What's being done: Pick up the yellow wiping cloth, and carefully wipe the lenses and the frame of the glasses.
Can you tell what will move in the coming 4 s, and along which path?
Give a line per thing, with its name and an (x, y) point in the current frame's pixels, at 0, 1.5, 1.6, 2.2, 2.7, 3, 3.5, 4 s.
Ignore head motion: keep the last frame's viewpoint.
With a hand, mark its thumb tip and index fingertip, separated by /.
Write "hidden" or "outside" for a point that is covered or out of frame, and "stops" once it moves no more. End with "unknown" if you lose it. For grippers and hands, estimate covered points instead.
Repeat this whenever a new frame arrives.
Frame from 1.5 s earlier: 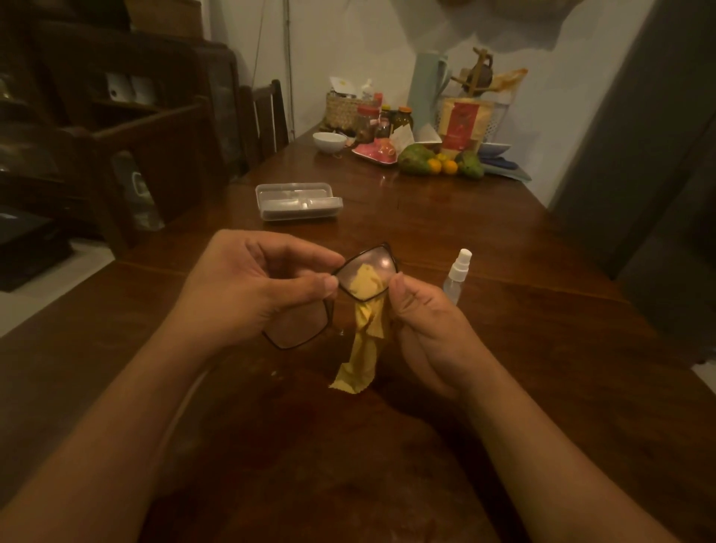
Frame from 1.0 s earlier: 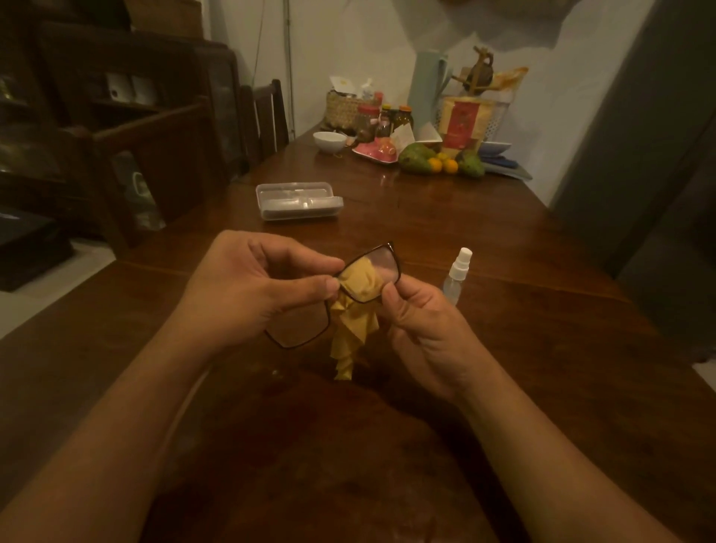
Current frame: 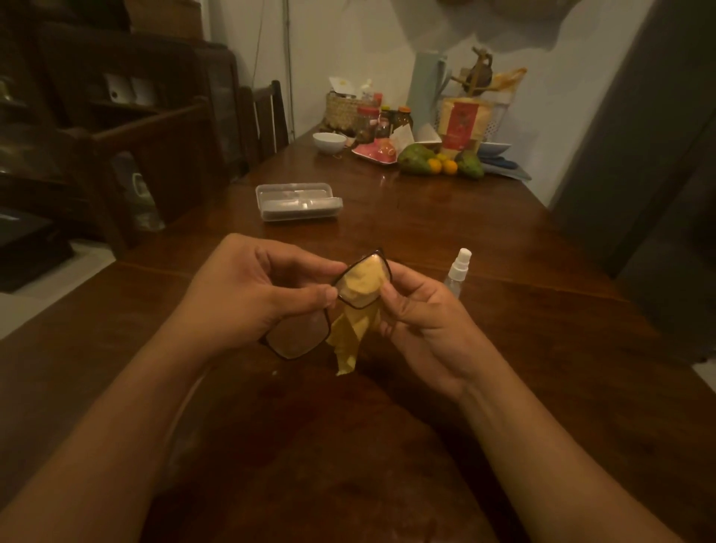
yellow wiping cloth: (355, 316) (358, 318) (358, 319) (366, 325) (365, 321) (364, 318) (357, 312) (358, 311)
right hand: (376, 287)/(354, 267) (384, 277)/(351, 267) (385, 279)/(353, 268) (386, 283)/(359, 285) (383, 283)/(357, 277) (384, 280)/(355, 262) (379, 283)/(351, 270) (379, 285)/(366, 246)

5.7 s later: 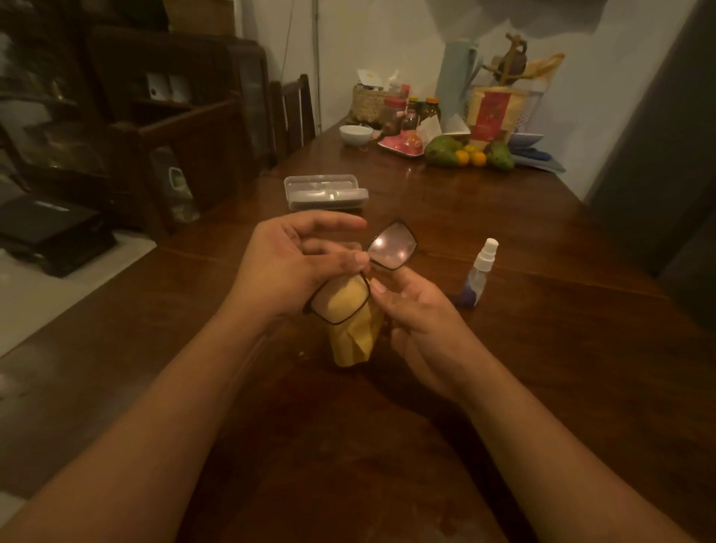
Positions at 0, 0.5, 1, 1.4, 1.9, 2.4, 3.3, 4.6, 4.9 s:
black-framed glasses: (367, 266) (368, 267) (371, 266) (375, 270) (400, 258) (402, 254) (400, 259) (399, 259) (393, 259)
yellow wiping cloth: (352, 322) (349, 332) (351, 330) (362, 324) (375, 306) (384, 302) (382, 308) (379, 319) (381, 322)
left hand: (370, 261)/(363, 223) (373, 257)/(352, 218) (370, 261)/(333, 218) (375, 267)/(338, 220) (367, 290)/(362, 239) (371, 305)/(377, 237) (369, 302)/(372, 256) (373, 300)/(381, 251) (389, 295)/(394, 243)
right hand: (366, 283)/(353, 252) (363, 292)/(346, 259) (362, 295)/(351, 259) (371, 290)/(359, 255) (394, 269)/(402, 229) (401, 264)/(392, 243) (394, 270)/(383, 247) (390, 267)/(375, 258) (388, 271)/(372, 260)

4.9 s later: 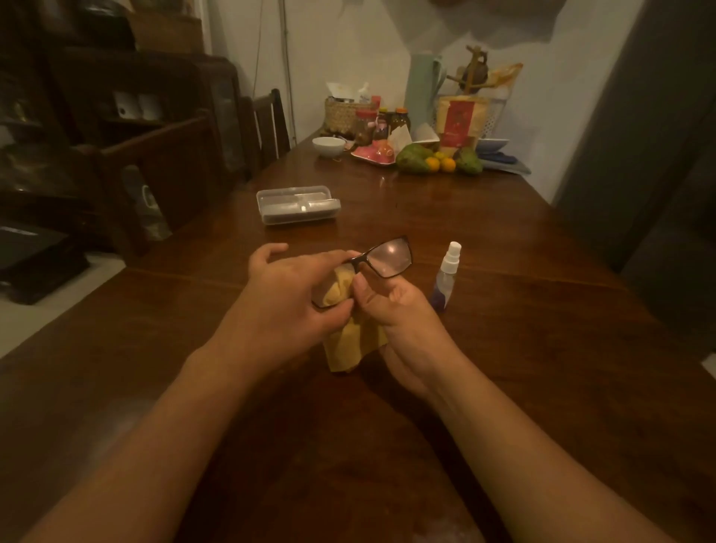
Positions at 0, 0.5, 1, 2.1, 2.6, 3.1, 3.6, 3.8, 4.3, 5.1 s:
black-framed glasses: (359, 266) (343, 261) (338, 265) (326, 274) (318, 271) (327, 273) (319, 274) (320, 277) (319, 278) (329, 281)
yellow wiping cloth: (351, 329) (363, 306) (372, 299) (368, 314) (368, 314) (329, 268) (348, 298) (364, 307) (372, 306) (346, 324)
left hand: (355, 302)/(359, 252) (342, 294)/(344, 241) (332, 296)/(336, 235) (325, 269)/(325, 244) (317, 263)/(318, 242) (327, 278)/(328, 286) (320, 271)/(322, 268) (322, 271)/(326, 267) (323, 272)/(327, 269) (331, 277)/(335, 269)
right hand: (354, 278)/(340, 269) (385, 268)/(362, 255) (391, 280)/(373, 250) (373, 272)/(374, 249) (376, 281)/(378, 250) (346, 287)/(338, 268) (350, 296)/(339, 270) (371, 287)/(358, 258) (384, 274)/(371, 256) (357, 290)/(356, 261)

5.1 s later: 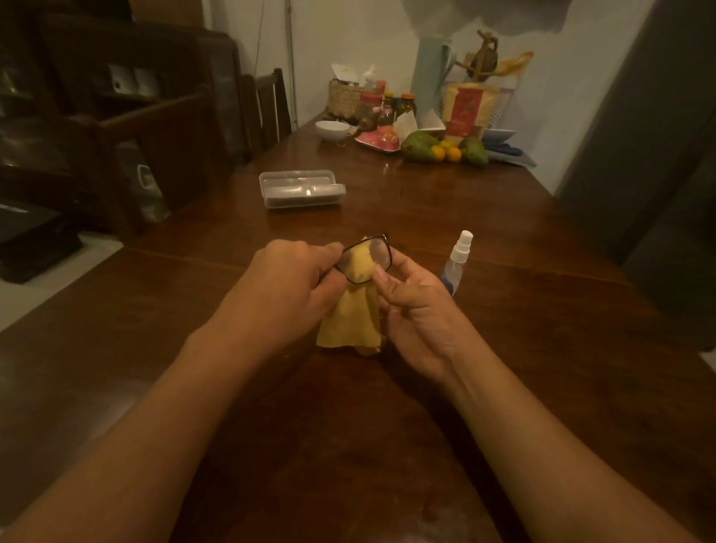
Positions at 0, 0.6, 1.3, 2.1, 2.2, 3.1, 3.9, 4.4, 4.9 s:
black-framed glasses: (339, 266) (338, 265) (328, 258) (338, 257) (335, 257) (327, 258) (333, 261) (330, 269) (334, 271)
yellow wiping cloth: (354, 311) (356, 308) (363, 316) (345, 330) (346, 325) (335, 338) (338, 342) (366, 301) (372, 304)
left hand: (341, 262)/(345, 254) (340, 258)/(344, 250) (335, 265)/(354, 250) (341, 255)/(352, 260) (338, 256)/(350, 260) (329, 256)/(342, 256) (337, 260)/(355, 252) (339, 272)/(361, 268) (342, 275)/(367, 270)
right hand: (367, 276)/(365, 247) (371, 278)/(366, 247) (375, 273)/(379, 241) (345, 288)/(344, 266) (351, 287)/(349, 260) (329, 314)/(335, 262) (339, 322)/(337, 270) (382, 268)/(393, 232) (381, 268)/(396, 239)

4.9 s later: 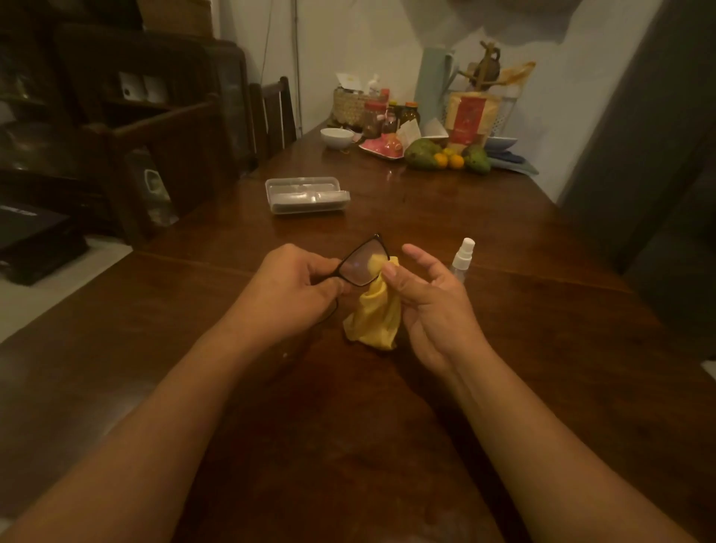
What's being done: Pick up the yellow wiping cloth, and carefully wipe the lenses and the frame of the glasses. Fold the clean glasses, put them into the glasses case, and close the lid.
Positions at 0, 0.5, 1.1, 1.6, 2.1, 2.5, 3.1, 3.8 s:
black-framed glasses: (339, 277) (337, 277) (346, 270) (349, 273) (347, 280) (294, 263) (241, 278) (227, 276)
yellow wiping cloth: (376, 309) (384, 303) (367, 318) (376, 314) (387, 307) (358, 327) (324, 315) (324, 315)
left hand: (347, 280)/(371, 276) (345, 283)/(366, 285) (351, 272)/(372, 263) (351, 281)/(370, 275) (345, 285)/(366, 290) (292, 268)/(305, 244) (239, 289)/(254, 257) (227, 280)/(231, 275)
right hand: (385, 274)/(399, 246) (387, 279)/(398, 241) (359, 289)/(384, 253) (357, 285)/(392, 249) (386, 268)/(385, 270) (366, 296)/(357, 289) (275, 229)/(277, 199) (288, 213)/(286, 198)

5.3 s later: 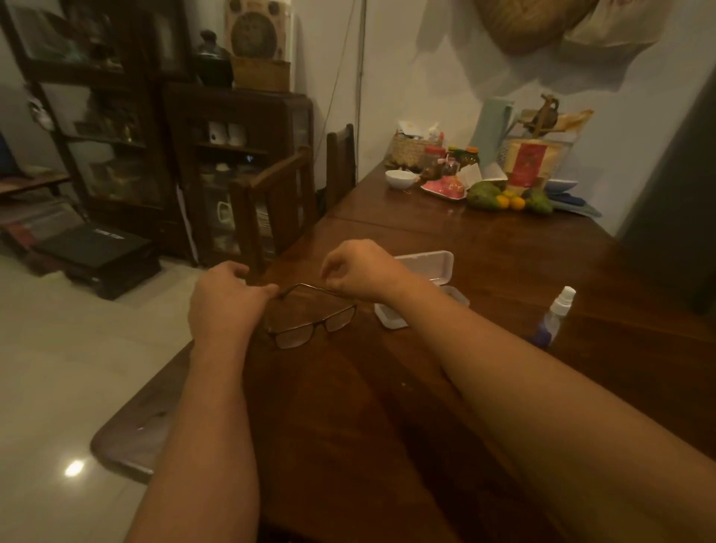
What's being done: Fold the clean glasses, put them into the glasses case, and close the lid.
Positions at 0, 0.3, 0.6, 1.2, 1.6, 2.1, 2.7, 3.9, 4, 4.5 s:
black-framed glasses: (314, 324) (313, 322) (312, 326) (309, 334) (305, 330) (303, 331) (409, 282) (418, 307) stops
left hand: (282, 282)/(248, 269) (266, 298)/(256, 290) (260, 293)/(252, 281) (289, 300)/(292, 296) (298, 307)/(306, 309) (297, 306)/(306, 308) (329, 285)/(319, 259) (380, 293)/(374, 268) (379, 294)/(376, 267) (372, 293)/(371, 264)
right hand: (330, 280)/(322, 275) (331, 286)/(323, 280) (325, 310)/(315, 305) (311, 331)/(312, 316) (316, 333)/(316, 294) (307, 333)/(312, 320) (407, 285)/(410, 280) (427, 306)/(413, 294) (428, 305)/(411, 282) (434, 246)/(432, 257)

